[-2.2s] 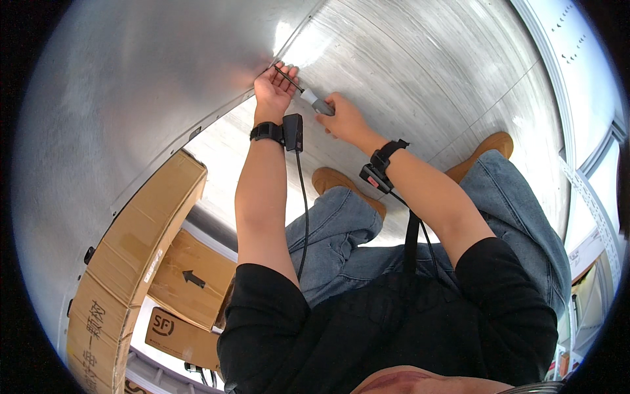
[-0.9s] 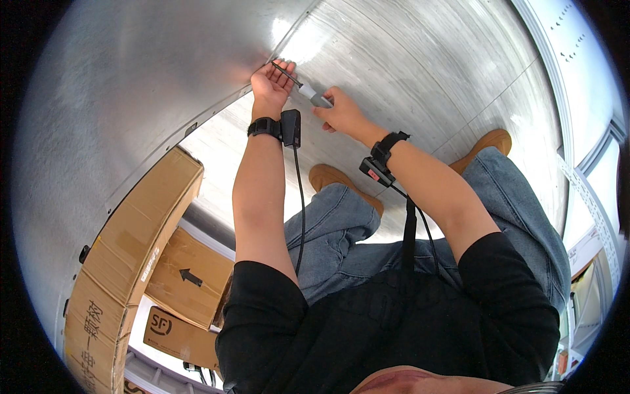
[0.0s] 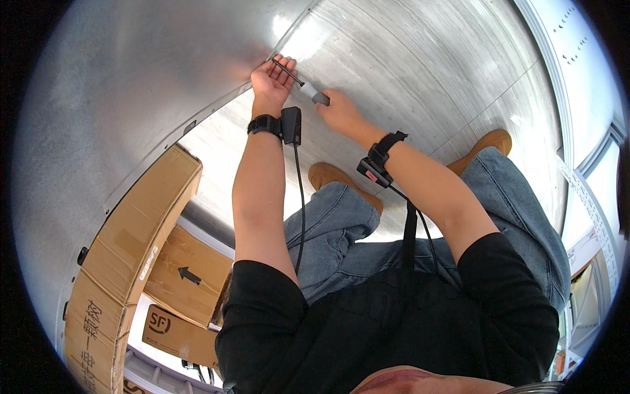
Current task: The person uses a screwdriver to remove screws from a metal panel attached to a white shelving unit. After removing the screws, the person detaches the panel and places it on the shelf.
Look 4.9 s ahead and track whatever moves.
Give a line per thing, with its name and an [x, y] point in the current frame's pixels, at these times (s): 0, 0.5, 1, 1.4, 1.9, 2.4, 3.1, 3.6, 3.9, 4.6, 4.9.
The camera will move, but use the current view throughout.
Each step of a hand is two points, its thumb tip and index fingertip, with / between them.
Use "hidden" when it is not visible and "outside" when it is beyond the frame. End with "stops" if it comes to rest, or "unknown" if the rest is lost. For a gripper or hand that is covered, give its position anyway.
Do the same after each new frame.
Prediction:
right hand: [313, 110]/[321, 102] [315, 104]/[321, 96] [318, 103]/[327, 93] [321, 105]/[332, 93] [323, 107]/[330, 90] [324, 108]/[329, 97] [320, 106]/[326, 94] [318, 114]/[321, 100] [315, 116]/[320, 106] [322, 113]/[325, 105] [324, 111]/[325, 103]

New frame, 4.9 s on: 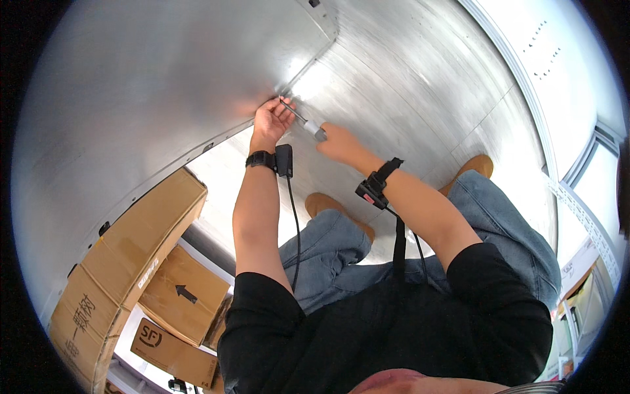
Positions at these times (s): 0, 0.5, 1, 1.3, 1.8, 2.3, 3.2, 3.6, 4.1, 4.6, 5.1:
grey-handled screwdriver: [310, 126] [334, 94] hidden hidden hidden hidden hidden hidden hidden hidden [601, 91]
silver metal panel with round vent: [153, 100] [153, 100] [153, 100] [119, 71] [146, 61] [215, 5] outside hidden hidden hidden hidden
small metal screw: [281, 98] [271, 106] [264, 98] [259, 91] [245, 75] hidden hidden hidden [487, 25] hidden hidden
left hand: [276, 99]/[282, 98] [268, 106]/[273, 106] [245, 84]/[251, 81] [231, 69]/[233, 68] [246, 76]/[246, 76] [305, 62]/[307, 72] [437, 51]/[445, 59] outside [480, 17]/[486, 19] outside outside
right hand: [321, 145]/[323, 138] [331, 124]/[342, 115] unknown

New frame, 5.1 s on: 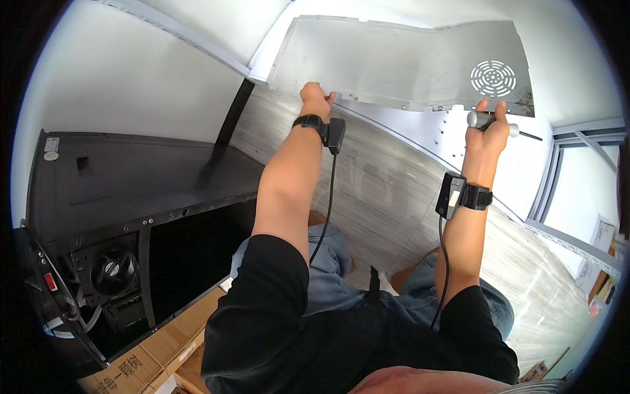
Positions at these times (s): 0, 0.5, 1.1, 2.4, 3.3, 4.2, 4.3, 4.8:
grey-handled screwdriver: [510, 129] [497, 121] [481, 121] [498, 155] [501, 137] hidden hidden hidden
silver metal panel with round vent: [404, 64] [422, 58] [431, 62] [425, 67] stops
left hand: [315, 85]/[317, 84] [333, 70]/[336, 69] [359, 76]/[363, 78] [453, 147]/[452, 145] [464, 128]/[464, 128] unknown
right hand: [501, 104]/[496, 101] [483, 101]/[485, 106] [466, 107]/[472, 112] [484, 150]/[488, 146] [485, 136]/[487, 129] unknown

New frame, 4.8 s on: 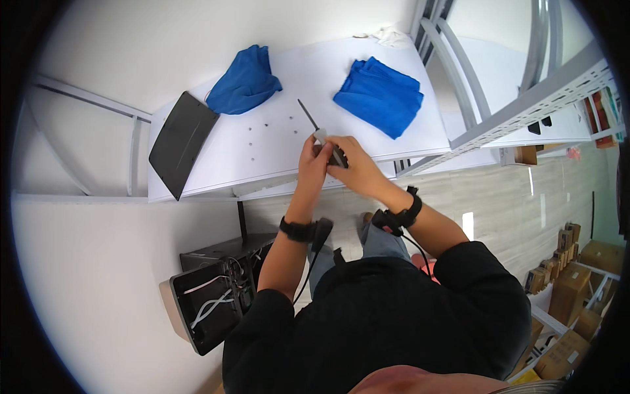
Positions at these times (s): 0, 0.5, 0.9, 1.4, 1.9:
grey-handled screwdriver: [322, 137] [336, 119] [344, 112] [354, 111] [354, 111]
folded blue cloth: [380, 97] [378, 89] [408, 82] [285, 163] [223, 283]
left hand: [328, 143]/[325, 132] [348, 119]/[329, 112] [346, 119]/[327, 111] [277, 175]/[268, 148] [217, 281]/[207, 266]
right hand: [330, 167]/[330, 141] [381, 118]/[384, 99] [414, 87]/[411, 87] [306, 175]/[292, 149] [235, 296]/[206, 245]

